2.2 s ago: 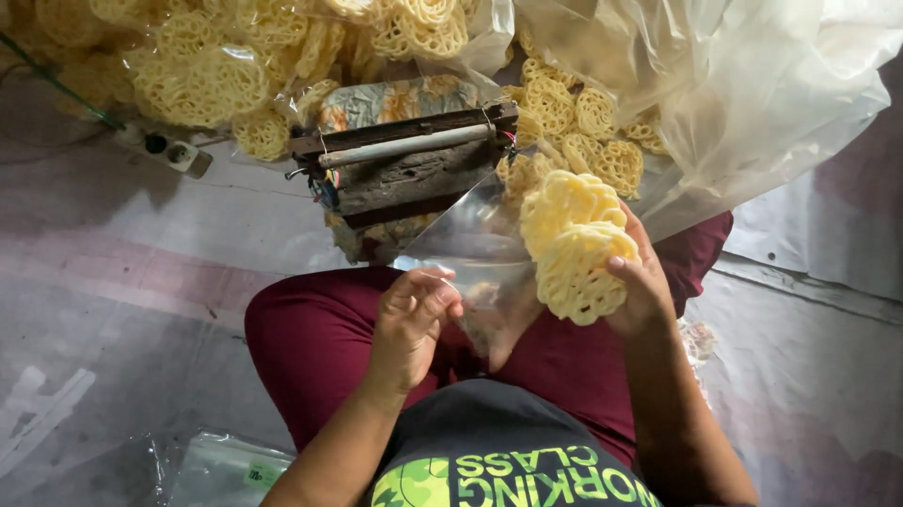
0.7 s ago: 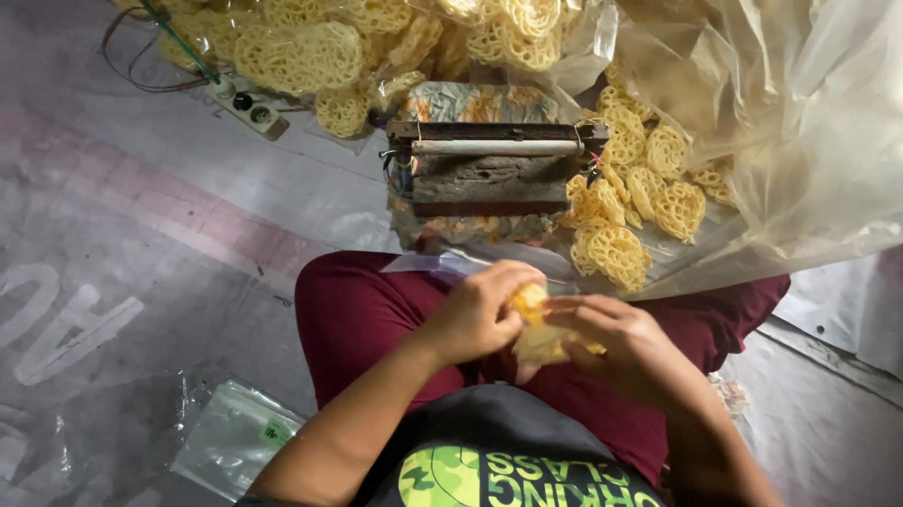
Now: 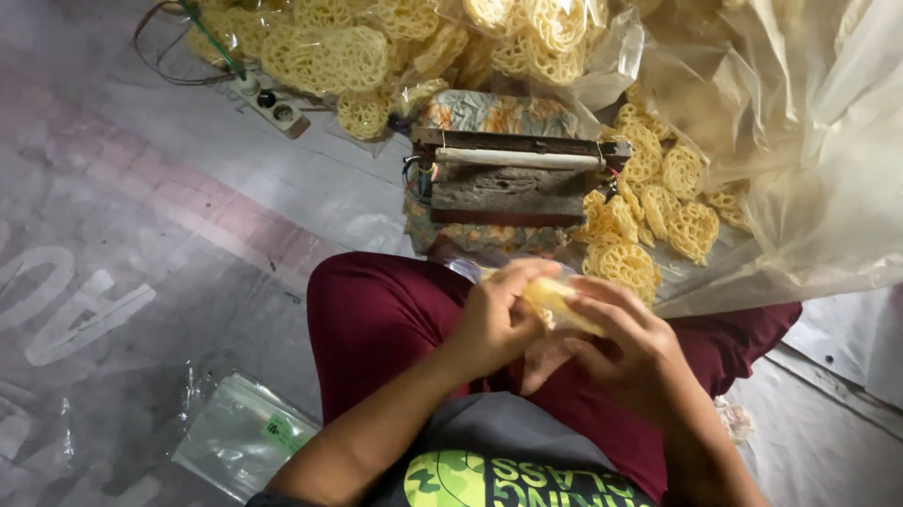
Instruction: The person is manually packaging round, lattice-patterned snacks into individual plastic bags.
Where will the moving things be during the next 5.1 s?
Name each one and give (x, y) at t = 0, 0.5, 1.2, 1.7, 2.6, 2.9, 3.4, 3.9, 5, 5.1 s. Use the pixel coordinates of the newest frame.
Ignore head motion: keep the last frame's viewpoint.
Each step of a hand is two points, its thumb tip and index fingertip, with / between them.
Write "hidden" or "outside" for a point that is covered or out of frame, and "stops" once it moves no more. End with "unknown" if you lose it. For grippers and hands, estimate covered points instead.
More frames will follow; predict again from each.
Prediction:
pair of round yellow lattice snacks: (557, 303) (548, 334) (554, 358) (532, 383) (564, 348) (577, 329) (523, 330) (526, 258) (509, 230) (505, 235)
small clear plastic bag: (536, 313) (539, 337) (525, 393) (535, 389) (573, 349) (581, 332) (531, 329) (526, 260) (509, 225) (507, 229)
left hand: (544, 315)/(561, 274) (546, 331)/(574, 287) (538, 391)/(543, 334) (543, 364)/(554, 324) (517, 346)/(530, 292) (523, 331)/(527, 324) (470, 293)/(489, 286) (474, 234)/(476, 237) (466, 170)/(470, 173) (466, 176)/(472, 179)
right hand: (567, 331)/(564, 305) (563, 332)/(550, 308) (621, 299)/(618, 280) (562, 350)/(566, 355) (676, 342)/(670, 331) (658, 349)/(646, 349) (607, 309)/(603, 321) (583, 236)/(580, 243) (570, 179)/(567, 181) (572, 189)/(569, 187)

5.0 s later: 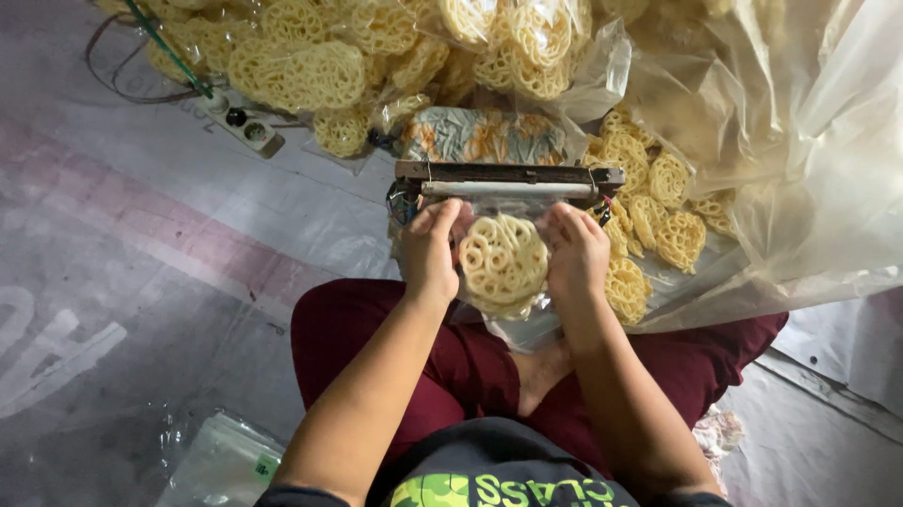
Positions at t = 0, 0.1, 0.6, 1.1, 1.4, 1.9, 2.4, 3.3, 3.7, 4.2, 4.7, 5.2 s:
pair of round yellow lattice snacks: (502, 262) (499, 270) (518, 355) (544, 450) outside (474, 247) hidden hidden hidden hidden hidden hidden
small clear plastic bag: (502, 256) (501, 263) (518, 348) (560, 451) outside (464, 240) hidden hidden hidden hidden hidden hidden
pair of round yellow lattice snacks: (670, 235) (670, 235) (670, 235) (670, 235) (670, 235) (670, 235) (670, 235) (676, 216) (698, 251) (601, 370) (690, 287) (662, 300)
small clear plastic bag: hidden hidden hidden hidden hidden hidden (544, 312) (522, 312) (554, 312) (573, 322) (565, 343) (539, 310)
left hand: (456, 204)/(460, 205) (457, 213)/(463, 214) (488, 335)/(496, 333) outside/(449, 439) outside (398, 285)/(409, 261) (544, 349)/(536, 341) (491, 298)/(494, 283) (533, 316)/(537, 284) (587, 325)/(590, 295) (559, 350)/(562, 326) (525, 313)/(527, 279)
right hand: (564, 206)/(560, 207) (567, 218)/(562, 216) (566, 331)/(549, 317) (600, 494)/(552, 379) outside/(600, 470) (644, 406)/(609, 305) (614, 256)/(631, 236) (677, 226)/(682, 226) (693, 269)/(701, 263) (646, 372)/(630, 334) (673, 321)/(695, 284) (651, 347)/(691, 308)

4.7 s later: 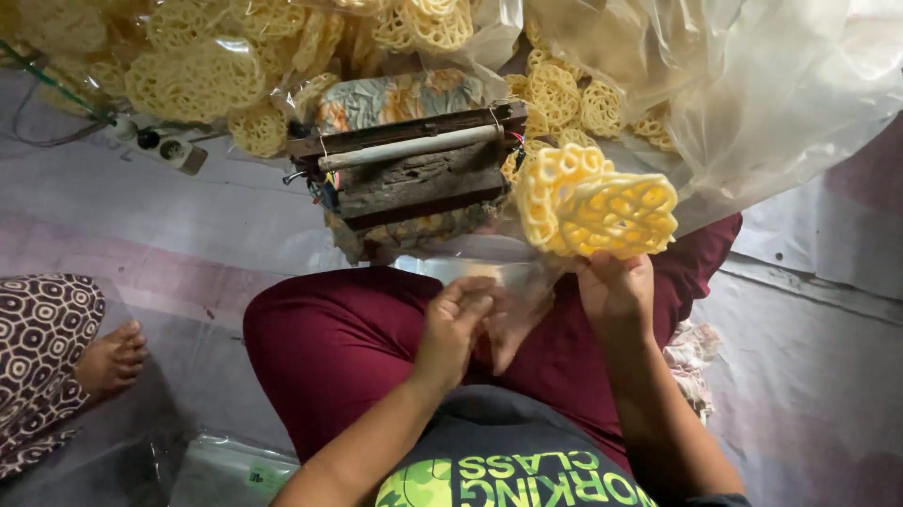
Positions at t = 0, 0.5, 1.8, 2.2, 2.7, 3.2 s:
pair of round yellow lattice snacks: (593, 207) (572, 228) (483, 312) (479, 334) (474, 362) (465, 396)
small clear plastic bag: (501, 293) (459, 266) (461, 293) (470, 310) (461, 339) (452, 377)
left hand: (494, 301)/(493, 277) (443, 272)/(440, 237) (444, 286)/(462, 257) (467, 319)/(494, 282) (481, 342)/(476, 322) (438, 317)/(480, 293)
right hand: (580, 245)/(597, 203) (571, 276)/(602, 229) (536, 335)/(507, 307) (519, 350)/(489, 323) (516, 371)/(488, 348) (493, 397)/(475, 373)

